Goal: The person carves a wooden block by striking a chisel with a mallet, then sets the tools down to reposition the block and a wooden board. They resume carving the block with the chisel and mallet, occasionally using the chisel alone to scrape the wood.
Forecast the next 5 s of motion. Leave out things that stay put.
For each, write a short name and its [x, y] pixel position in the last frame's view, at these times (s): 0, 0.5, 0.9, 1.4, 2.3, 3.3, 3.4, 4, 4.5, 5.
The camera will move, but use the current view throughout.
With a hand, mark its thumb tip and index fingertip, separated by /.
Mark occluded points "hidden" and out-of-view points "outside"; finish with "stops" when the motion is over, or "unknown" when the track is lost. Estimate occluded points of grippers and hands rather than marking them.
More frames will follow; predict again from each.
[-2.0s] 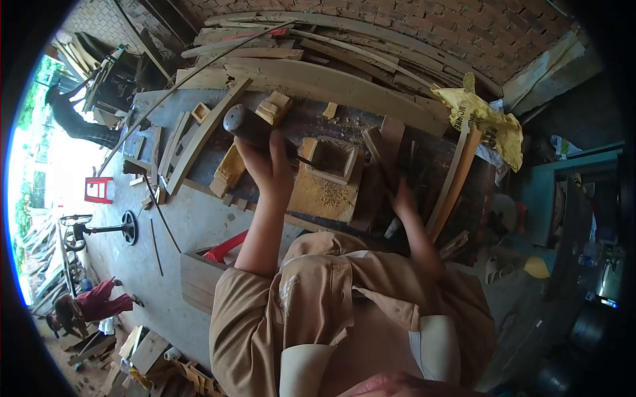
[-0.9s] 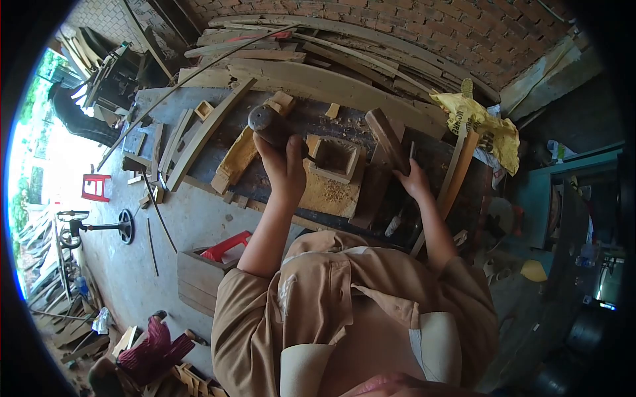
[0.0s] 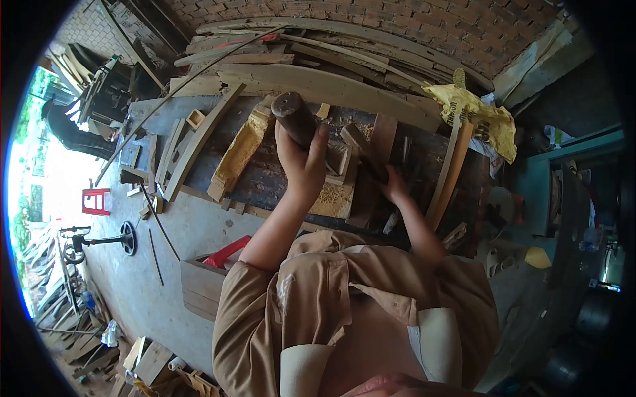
wooden-handled chisel: [303, 129] [316, 131] [316, 127] [298, 150] [312, 168] [303, 162] [298, 159] [360, 154] [422, 175] [458, 188]
long wooden mallet: [366, 153] [367, 152] [367, 152] [386, 96] [371, 115] [400, 143] [390, 150] [391, 161] [392, 170] [392, 170]
left hand: [315, 127]/[305, 118] [339, 133]/[318, 121] [336, 128]/[315, 117] [315, 143]/[303, 138] [333, 168]/[316, 156] [318, 159]/[311, 152] [320, 160]/[309, 150] [368, 169]/[355, 143] [336, 192]/[331, 143] [336, 192]/[334, 142]
right hand: [375, 182]/[386, 165] [375, 181]/[386, 165] [374, 181]/[385, 166] [397, 133]/[408, 108] [429, 168]/[428, 119] [402, 167]/[416, 162] [395, 177]/[408, 172] [382, 172]/[388, 128] [454, 174]/[453, 164] [470, 197]/[473, 197]

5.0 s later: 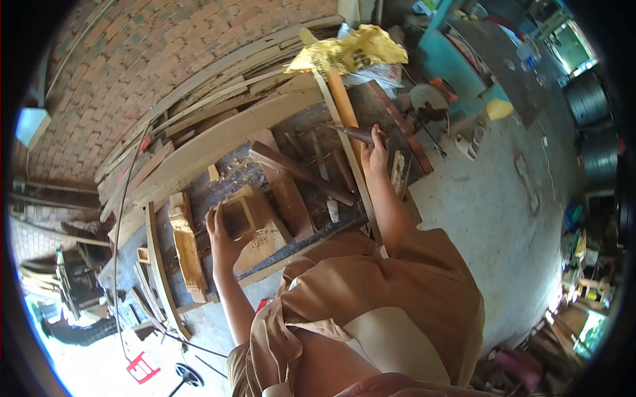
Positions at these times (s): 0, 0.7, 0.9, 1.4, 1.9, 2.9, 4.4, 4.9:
hollow square wooden block: [237, 216] [238, 217] [237, 218] [239, 223] [216, 270] [146, 302] stops
grey wooden board with oval hole: hidden hidden hidden [154, 278] [154, 278] [154, 278] [154, 278] [138, 264]
left hand: [256, 236]/[219, 203] [254, 237]/[217, 202] [251, 238]/[219, 203] [256, 239]/[219, 215] [240, 275]/[199, 266] [146, 298]/[137, 310] [155, 285]/[144, 285] [135, 267]/[128, 264]
right hand: [375, 131]/[379, 128] [341, 185]/[330, 173] [346, 184]/[333, 177] [339, 174]/[331, 171] [337, 185]/[329, 176] [314, 201]/[309, 176] [319, 195]/[322, 191] [297, 194]/[297, 191]

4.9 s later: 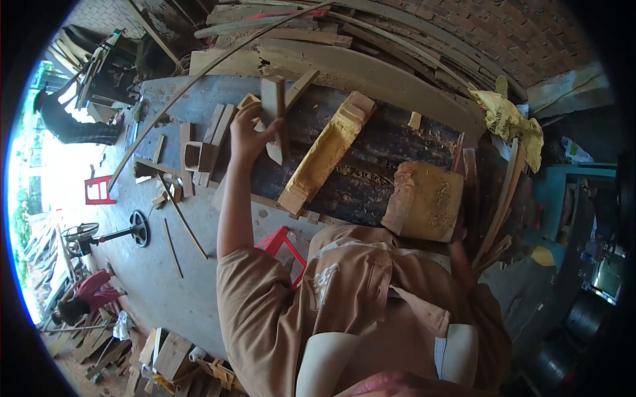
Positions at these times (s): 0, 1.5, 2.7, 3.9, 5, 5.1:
wooden-handled chisel: hidden [489, 224] [489, 201] [501, 225] [488, 259] [495, 258]
grey wooden board with oval hole: [272, 119] [422, 199] [424, 204] [551, 307] [441, 212] [437, 208]
left hand: [281, 123]/[263, 109] [437, 189]/[412, 185] [437, 190]/[413, 192] outside [431, 243]/[437, 198] [431, 250]/[434, 198]
right hand: [452, 203]/[446, 197] [472, 225]/[479, 220] [486, 196]/[491, 196] [498, 253]/[499, 240] [502, 267]/[505, 256] [512, 266]/[513, 254]

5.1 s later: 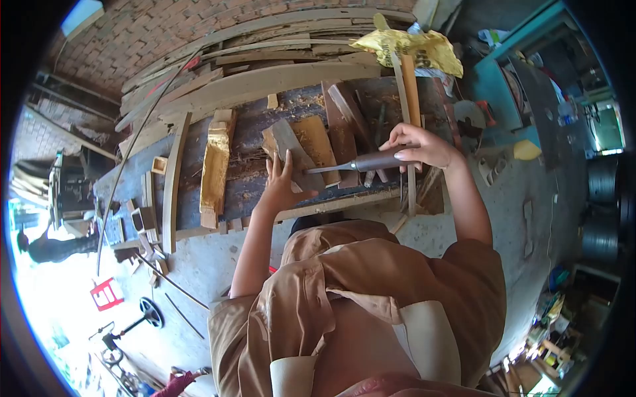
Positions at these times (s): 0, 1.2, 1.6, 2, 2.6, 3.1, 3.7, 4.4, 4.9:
wooden-handled chisel: [366, 163] [345, 107] [343, 109] [341, 108] [330, 108] [327, 101] [347, 112] [348, 115] [342, 114]
right hand: [400, 158]/[395, 145] [369, 79]/[368, 76] [362, 88]/[363, 83] [360, 85]/[361, 77] [332, 112]/[333, 92] [359, 77]/[337, 54] [367, 79]/[371, 75] [381, 89]/[382, 85] [366, 94]/[370, 88]

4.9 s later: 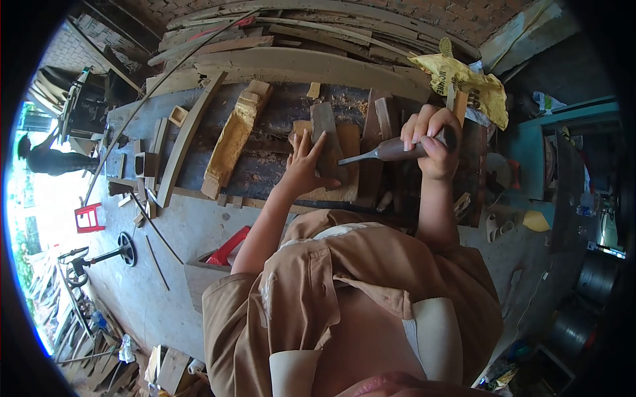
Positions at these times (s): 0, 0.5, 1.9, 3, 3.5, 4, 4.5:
wooden-handled chisel: [392, 150] [405, 141] [404, 135] [408, 153] [406, 159] stops
long wooden mallet: [390, 159] hidden [468, 175] [553, 252] [552, 247] [541, 222] [463, 183]
right hand: [426, 140]/[431, 134] [388, 164]/[397, 80] [472, 237]/[487, 221] [489, 245]/[497, 243] [482, 236]/[491, 232] [475, 236]/[485, 229] [472, 238]/[482, 231]

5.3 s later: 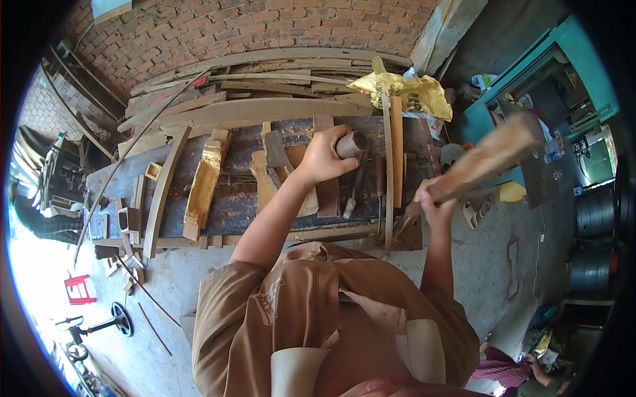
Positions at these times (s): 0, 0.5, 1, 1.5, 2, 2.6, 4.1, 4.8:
wooden-handled chisel: [346, 148] [334, 144] [331, 146] [333, 150] [321, 157] [335, 161] [343, 160] [341, 156]
long wooden mallet: [481, 163] [369, 180] [338, 175] [324, 171] stops
left hand: [355, 160]/[352, 142] [345, 154]/[343, 138] [345, 153]/[342, 141] [345, 161]/[341, 142] [297, 193]/[275, 150] unknown
right hand: [420, 192]/[426, 186] [381, 215]/[390, 202] [341, 187]/[345, 171] [378, 135]/[363, 106] [347, 132]/[338, 137] [377, 141]/[369, 150] [384, 128]/[378, 136] [380, 126]/[375, 133]

